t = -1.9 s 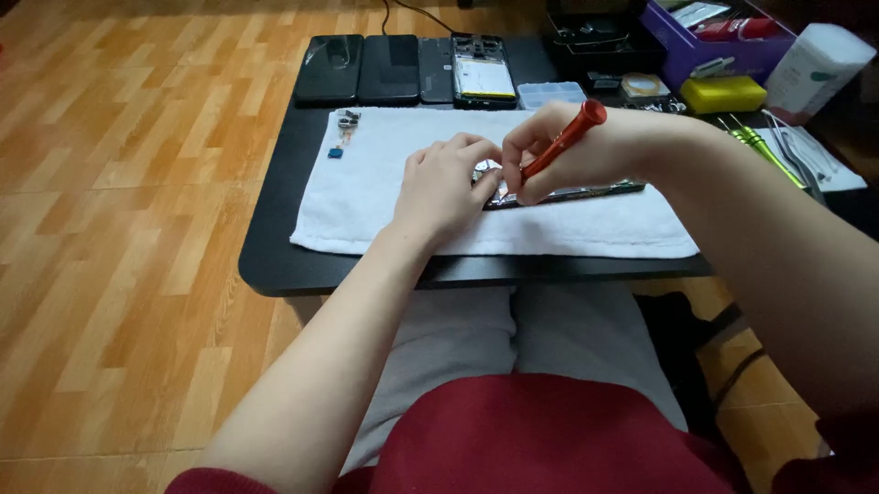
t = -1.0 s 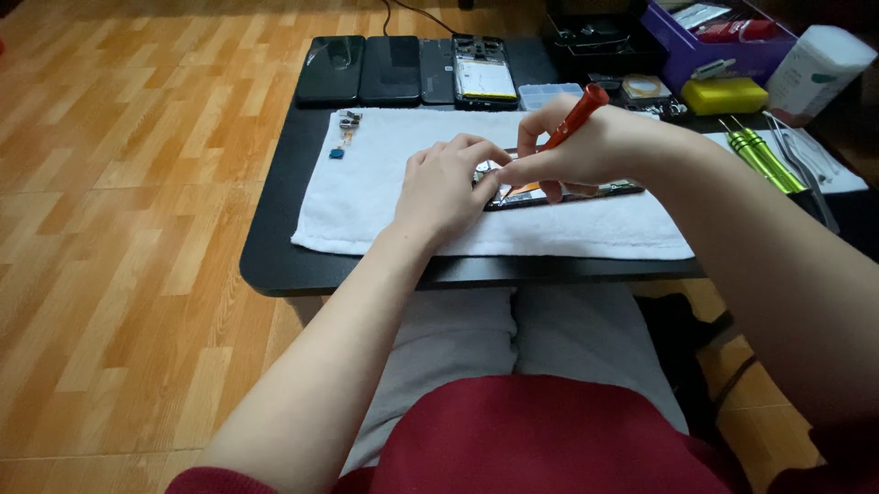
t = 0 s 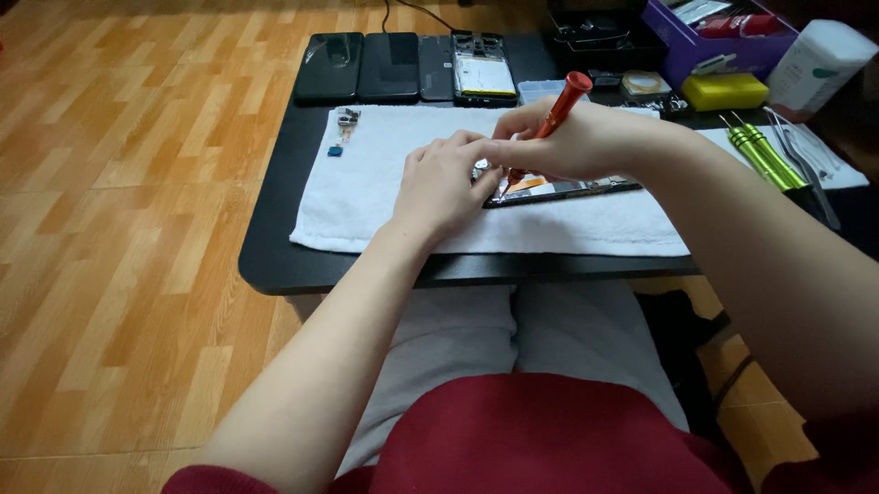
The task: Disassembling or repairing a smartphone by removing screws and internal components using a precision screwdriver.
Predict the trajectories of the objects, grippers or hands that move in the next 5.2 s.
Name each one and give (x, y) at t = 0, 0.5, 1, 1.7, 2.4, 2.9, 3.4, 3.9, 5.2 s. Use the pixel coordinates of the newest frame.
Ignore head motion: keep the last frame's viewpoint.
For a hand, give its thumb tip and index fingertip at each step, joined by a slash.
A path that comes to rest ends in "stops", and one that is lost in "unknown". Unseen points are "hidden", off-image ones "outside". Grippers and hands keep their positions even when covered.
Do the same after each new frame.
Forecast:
red precision screwdriver: (545, 132) (555, 142) (548, 134) (557, 145) (552, 127) (550, 132) (555, 132) (553, 129) (640, 167)
opened smartphone with orange flex cables: (552, 182) (558, 186) (552, 191) (557, 194) (554, 185) (559, 181) (558, 183) (557, 184) (567, 169)
left hand: (501, 168)/(507, 155) (498, 169)/(504, 166) (501, 171)/(500, 165) (498, 172)/(502, 167) (502, 170)/(503, 165) (501, 168)/(507, 168) (498, 172)/(500, 169) (498, 172)/(500, 168) (518, 212)/(511, 205)
right hand: (473, 154)/(502, 179) (510, 194)/(514, 186) (482, 133)/(504, 184) (509, 200)/(508, 190) (497, 148)/(503, 179) (509, 188)/(521, 179) (500, 169)/(512, 187) (507, 175)/(528, 190) (589, 130)/(590, 134)

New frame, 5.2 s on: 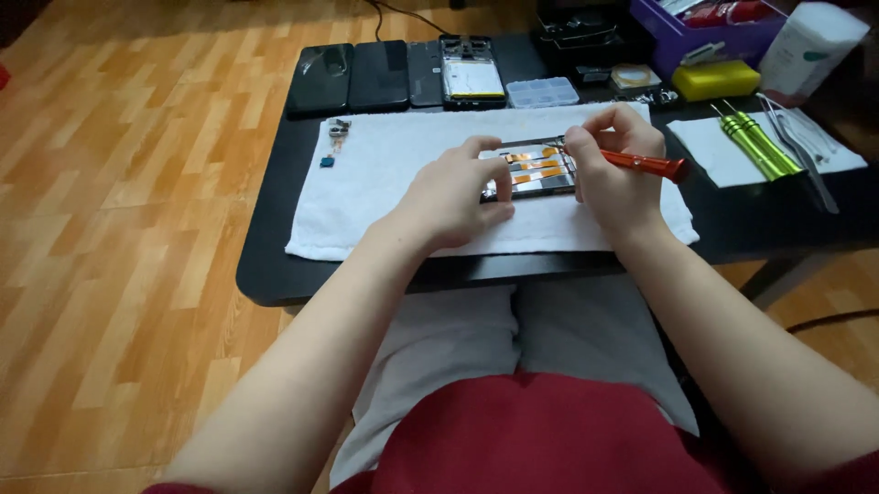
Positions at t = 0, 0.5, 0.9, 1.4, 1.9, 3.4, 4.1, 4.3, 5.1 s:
left hand: (506, 212)/(499, 205) (501, 204)/(496, 199) (495, 218)/(492, 213) (515, 153)/(528, 146) (519, 122)/(531, 123) (499, 95)/(519, 104) (529, 120)/(530, 126) (530, 125)/(530, 122) (539, 122)/(534, 123)
right hand: (571, 127)/(573, 131) (581, 125)/(575, 129) (579, 133)/(570, 137) (581, 133)/(574, 139) (575, 136)/(576, 151) stops

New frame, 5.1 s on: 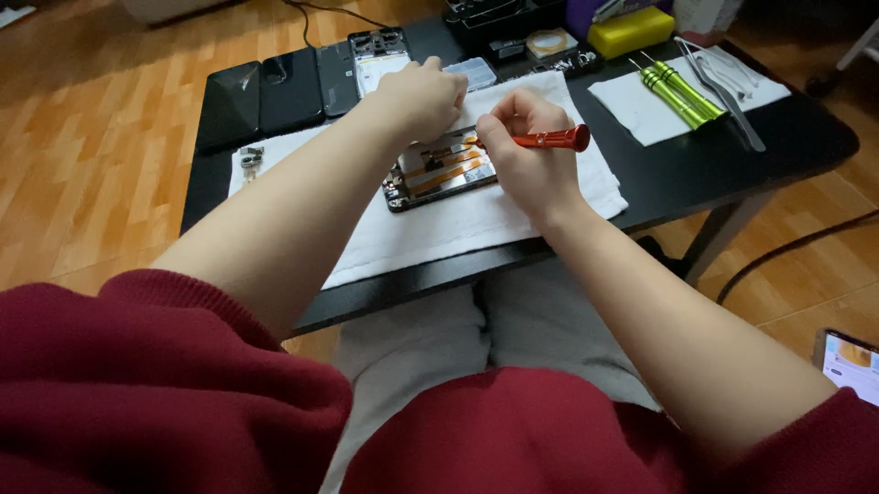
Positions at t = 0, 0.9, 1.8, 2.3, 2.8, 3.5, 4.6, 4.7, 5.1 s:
red precision screwdriver: (527, 141) (525, 141) (525, 141) (589, 117) (602, 89) (599, 69) (557, 56) stops
left hand: (460, 107)/(457, 109) (439, 92)/(444, 86) (431, 76)/(432, 70) (404, 94)/(440, 89) (432, 139)/(406, 108) (442, 196)/(403, 126) (423, 192)/(378, 113) (420, 190)/(380, 116) (398, 184)/(377, 120)
right hand: (482, 119)/(489, 137) (481, 121)/(489, 138) (480, 120)/(484, 135) (572, 66)/(555, 96) (551, 81)/(568, 77) (576, 58)/(575, 90) (530, 51)/(533, 85) stops

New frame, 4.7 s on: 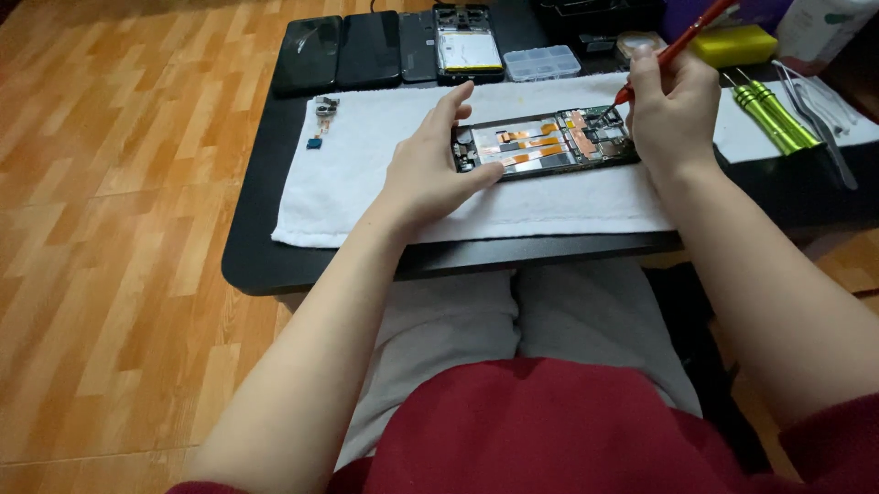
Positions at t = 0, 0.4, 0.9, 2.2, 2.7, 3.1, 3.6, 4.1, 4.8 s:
small black speaker module: (464, 148) (463, 142) (451, 129) (414, 125) (319, 69) (303, 183) (302, 192) stops
left hand: (498, 167)/(470, 85) (477, 156)/(467, 89) (439, 141)/(455, 83) (390, 130)/(398, 91) (307, 40)/(280, 24) (311, 155)/(312, 162) (318, 165)/(310, 174) (322, 173)/(306, 178) (313, 169)/(307, 176)

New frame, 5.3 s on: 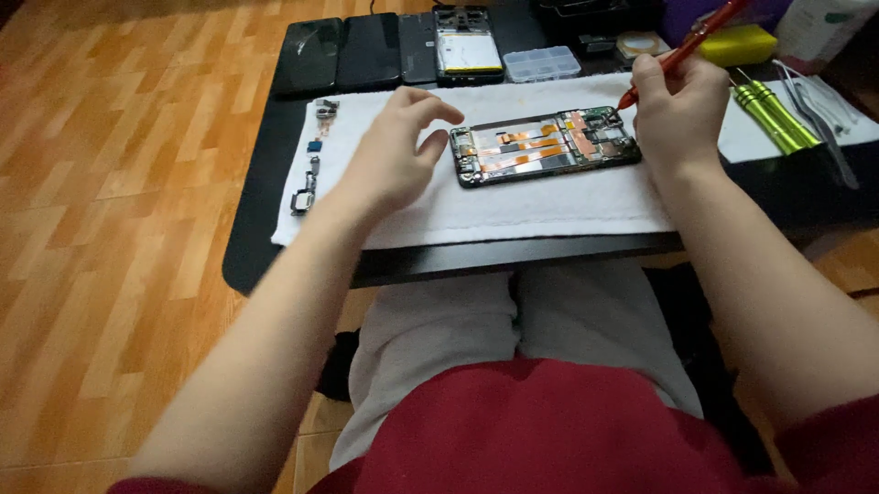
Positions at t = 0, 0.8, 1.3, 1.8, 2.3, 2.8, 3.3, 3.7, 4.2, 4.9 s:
red precision screwdriver: (673, 60) (678, 52) (563, 185) (554, 190) (546, 205) (547, 202) (547, 201) (536, 201) (541, 197) (651, 186)
left hand: (442, 135)/(461, 125) (454, 142)/(471, 108) (462, 129)/(472, 116) (473, 145)/(489, 117) (468, 144)/(493, 116) (466, 142)/(495, 109) (467, 144)/(492, 106) (468, 150)/(493, 111) (467, 147)/(490, 108) (463, 142)/(484, 114)
right hand: (642, 54)/(637, 83) (643, 40)/(648, 57) (506, 167)/(527, 170) (497, 175)/(512, 171) (493, 183)/(504, 183) (493, 178)/(506, 179) (498, 174)/(511, 181) (494, 174)/(511, 179) (498, 172)/(512, 175) (609, 148)/(623, 155)

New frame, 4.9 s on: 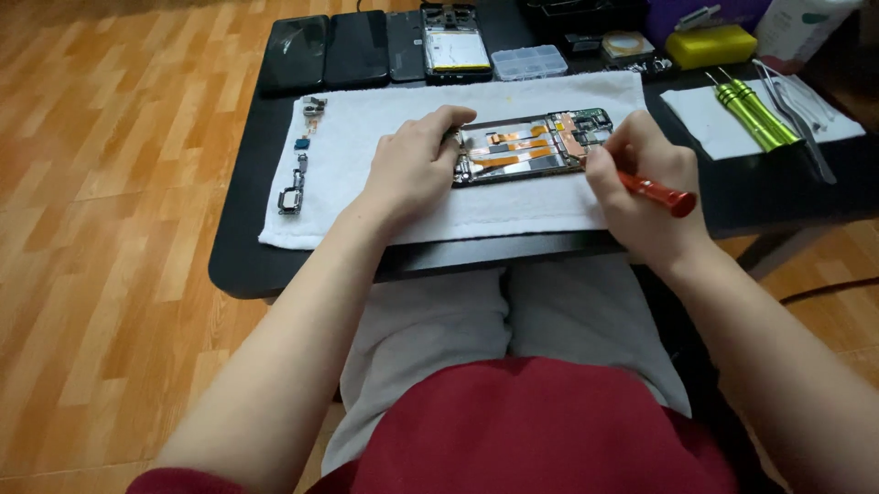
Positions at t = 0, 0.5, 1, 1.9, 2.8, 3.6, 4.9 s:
red precision screwdriver: (636, 184) (645, 174) (649, 171) (600, 203) (602, 198) (611, 201) (646, 164)
opened smartphone with orange flex cables: (532, 147) (557, 144) (535, 144) (539, 145) (534, 147) (534, 145) (556, 141)
left hand: (451, 141)/(472, 113) (543, 143)/(542, 113) (496, 132)/(479, 131) (488, 124)/(472, 144) (488, 114)/(475, 152) (483, 119)/(476, 158) (559, 174)/(559, 109)
right hand: (595, 146)/(608, 154) (605, 139)/(605, 151) (606, 139)/(604, 149) (550, 180)/(554, 174) (574, 169)/(575, 168) (583, 170)/(582, 170) (612, 144)/(604, 145)

